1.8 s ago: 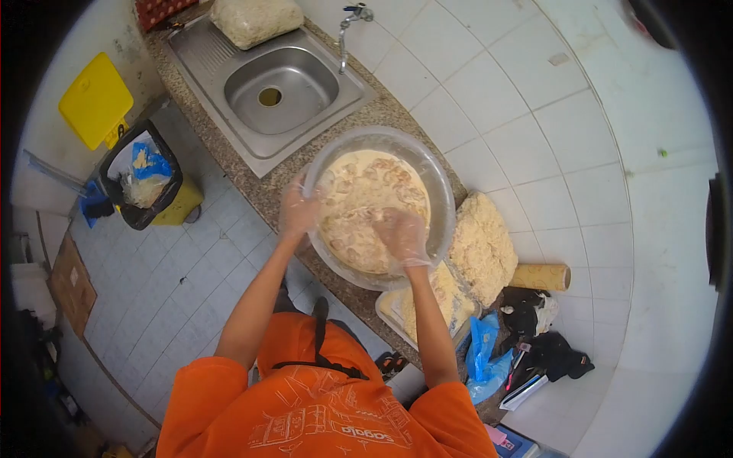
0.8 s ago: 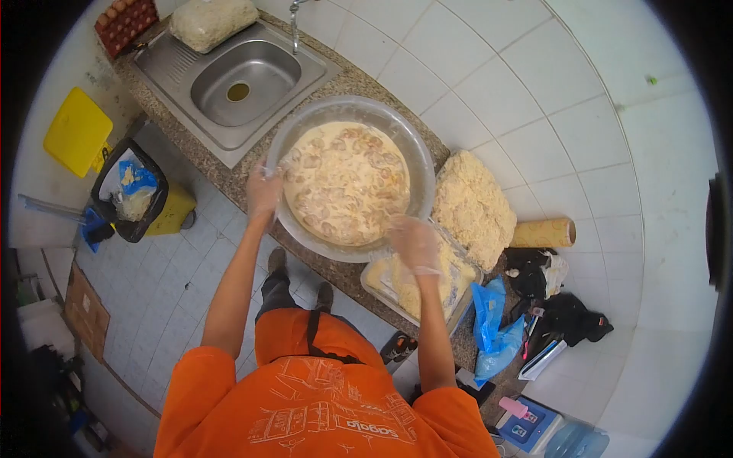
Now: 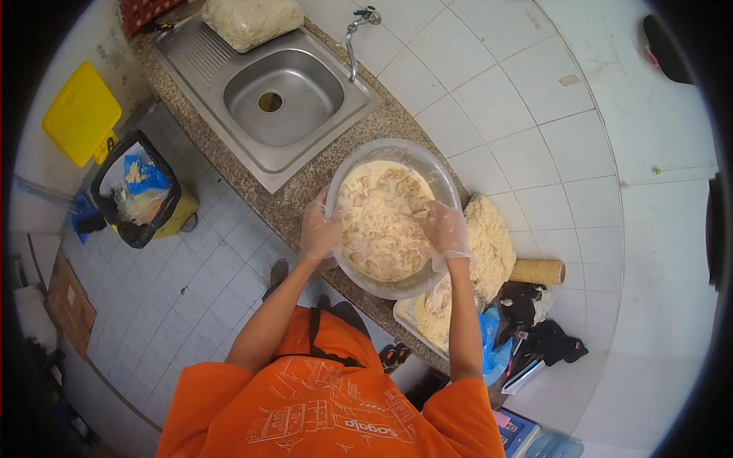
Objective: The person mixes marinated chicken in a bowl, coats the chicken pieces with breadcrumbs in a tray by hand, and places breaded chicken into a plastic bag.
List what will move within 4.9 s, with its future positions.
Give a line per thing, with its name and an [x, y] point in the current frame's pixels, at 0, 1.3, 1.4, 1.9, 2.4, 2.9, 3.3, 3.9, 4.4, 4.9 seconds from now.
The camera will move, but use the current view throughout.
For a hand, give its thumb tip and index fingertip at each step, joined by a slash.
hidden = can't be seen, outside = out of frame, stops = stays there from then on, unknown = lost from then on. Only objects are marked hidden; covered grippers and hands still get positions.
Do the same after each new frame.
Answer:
right hand: [420, 219]/[428, 213] [388, 255]/[394, 257] [397, 236]/[400, 239] [412, 219]/[418, 214] [404, 246]/[407, 237] [493, 291]/[496, 288] [459, 324]/[456, 319] [359, 247]/[367, 243] [405, 231]/[408, 227] [397, 222]/[401, 215]

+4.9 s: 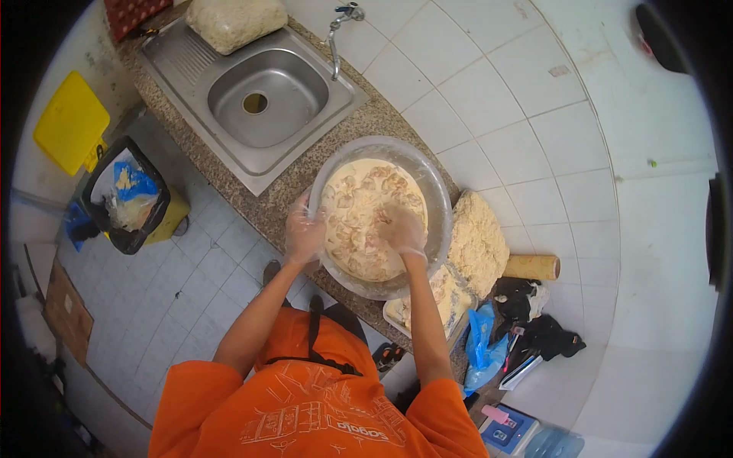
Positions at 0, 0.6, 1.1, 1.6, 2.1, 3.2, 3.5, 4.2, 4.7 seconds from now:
large metal bowl of marinated chicken: [380, 218] [379, 217] [372, 211] [363, 209] [368, 214] [380, 218] stops
blue plastic bag of breadcrumbs: [480, 332] [480, 332] [480, 332] [480, 332] [480, 332] [480, 332] [480, 332] [480, 332] [500, 358]
chicken fillet: hidden hidden [379, 212] [459, 243] [442, 296] [447, 298] [432, 289] stops
left hand: [323, 208]/[314, 192] [322, 209]/[312, 190] [327, 209]/[312, 188] [329, 207]/[303, 189] [331, 208]/[315, 189] [465, 366]/[463, 361] [453, 362]/[449, 359] [492, 347]/[504, 334] [523, 356]/[525, 352]
right hand: [384, 221]/[388, 214] [392, 261]/[395, 258] [377, 209]/[381, 206] [482, 247]/[485, 243] [473, 319]/[474, 313] [471, 318]/[471, 301] [450, 324]/[453, 314] [510, 345]/[517, 338] [537, 370]/[540, 366]

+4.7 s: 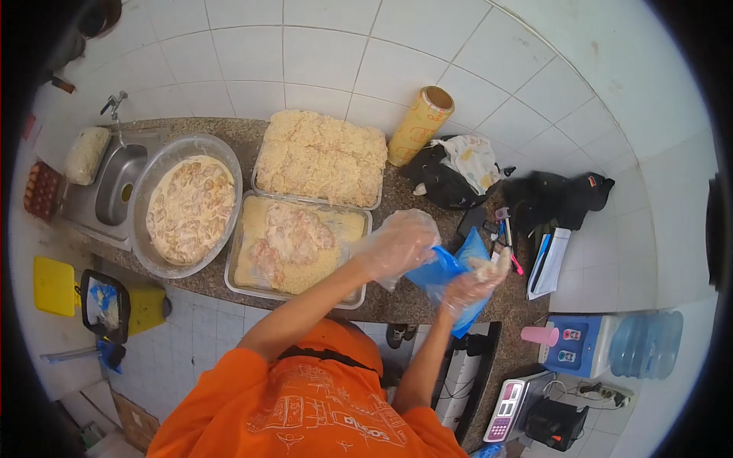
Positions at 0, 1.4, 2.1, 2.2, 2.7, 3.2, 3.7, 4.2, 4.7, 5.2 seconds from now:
blue plastic bag of breadcrumbs: [441, 269] [381, 275] [375, 280] [360, 289] [333, 265] [340, 246] [314, 248] [341, 243] [346, 225] [343, 211]
left hand: [434, 254]/[434, 244] [337, 262]/[364, 250] [326, 326]/[346, 304] [283, 308]/[322, 298] [253, 296]/[310, 291] [278, 277]/[323, 275] [268, 285]/[303, 283] [309, 288]/[342, 284] [308, 293]/[328, 285] [265, 237]/[248, 204]
right hand: [490, 264]/[505, 251] [225, 392]/[344, 128] [408, 216]/[398, 191] [378, 188]/[370, 173] [318, 172]/[320, 165] [305, 169]/[307, 160] [283, 180]/[283, 170] [307, 173]/[312, 163] [329, 153]/[329, 145] [366, 167]/[376, 146]

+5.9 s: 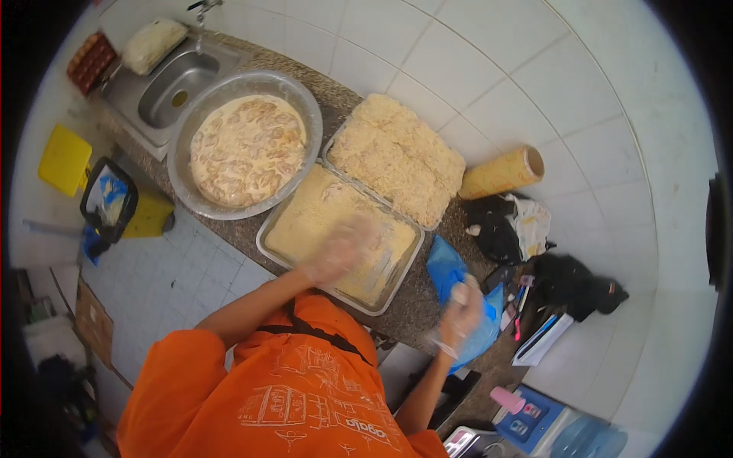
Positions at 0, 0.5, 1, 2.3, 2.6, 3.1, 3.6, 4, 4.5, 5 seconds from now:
chicken fillet: [333, 234] [333, 234] [333, 234] [333, 234] [373, 245] [384, 244] [380, 242] [372, 242] [372, 242] [391, 244]
left hand: [368, 259]/[379, 234] [333, 259]/[340, 231] [329, 273]/[332, 252] [321, 275]/[321, 271] [355, 262]/[363, 251] [362, 272]/[374, 250] [338, 267]/[349, 255] [319, 286]/[329, 270] [345, 282]/[345, 274] [372, 265]/[382, 249]
right hand: [463, 288]/[468, 278] [349, 246]/[354, 224] [365, 241]/[380, 236] [326, 269]/[341, 268] [380, 256]/[388, 243] [388, 241]/[399, 231] [389, 246]/[394, 234] [382, 269]/[385, 255] [349, 277]/[368, 265] [394, 254]/[409, 243]

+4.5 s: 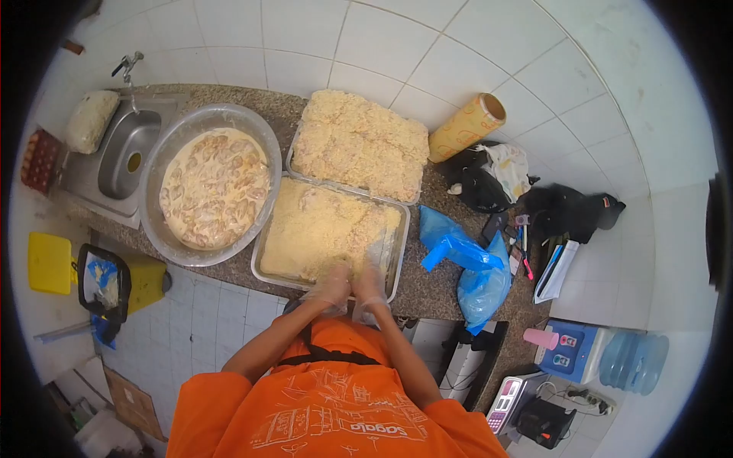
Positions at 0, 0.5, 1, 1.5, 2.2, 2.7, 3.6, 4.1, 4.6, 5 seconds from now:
chicken fillet: [364, 231] [381, 230] [393, 225] [370, 238] [381, 230] [413, 170] [416, 170] [410, 173] stops
chicken fillet: hidden hidden hidden hidden hidden hidden hidden [338, 237] [359, 246] [359, 241]
left hand: [349, 280]/[347, 273] [369, 256]/[373, 237] [385, 243]/[388, 220] [349, 292]/[358, 269] [377, 241]/[378, 218] [411, 188]/[401, 180] [327, 255]/[329, 241] [311, 259]/[309, 238] [328, 294]/[335, 273] [355, 273]/[353, 248]
right hand: [352, 274]/[365, 256] [386, 239]/[397, 223] [399, 226]/[405, 211] [375, 230]/[376, 223] [398, 229]/[394, 208] [419, 158]/[426, 144] [395, 183]/[413, 166] [335, 236]/[334, 234] [360, 253]/[364, 236] [360, 249]/[368, 237]

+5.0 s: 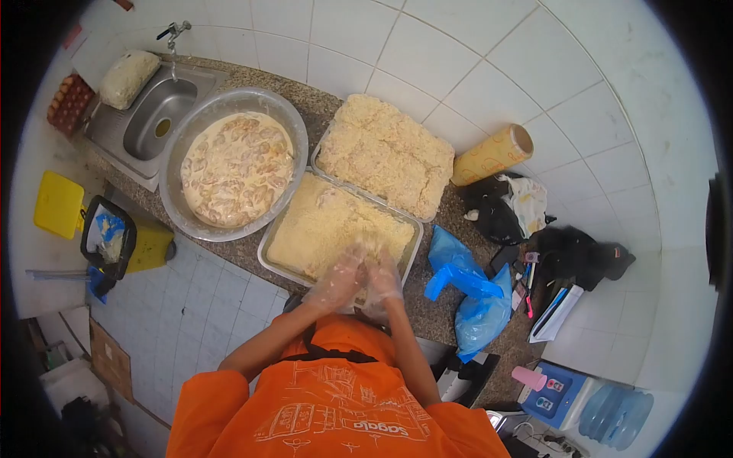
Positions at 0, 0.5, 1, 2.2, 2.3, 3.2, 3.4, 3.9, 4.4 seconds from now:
chicken fillet: [369, 247] [380, 237] [373, 230] [411, 177] stops
chicken fillet: [326, 199] [326, 199] [326, 199] [326, 199] [326, 199] [326, 199] [326, 199] [346, 213] [348, 226]
left hand: [359, 278]/[362, 253] [373, 252]/[373, 225] [360, 278]/[365, 265] [368, 225]/[363, 210] [357, 229]/[356, 216] [295, 257]/[295, 245] [318, 273]/[317, 256] [343, 287]/[338, 275] [329, 294]/[329, 280]
right hand: [368, 256]/[378, 246] [387, 242]/[391, 227] [370, 237]/[366, 227] [390, 190]/[412, 171] [384, 188]/[407, 170] [324, 242]/[328, 240] [354, 241]/[364, 232] [365, 220]/[365, 201] [369, 275]/[383, 258]

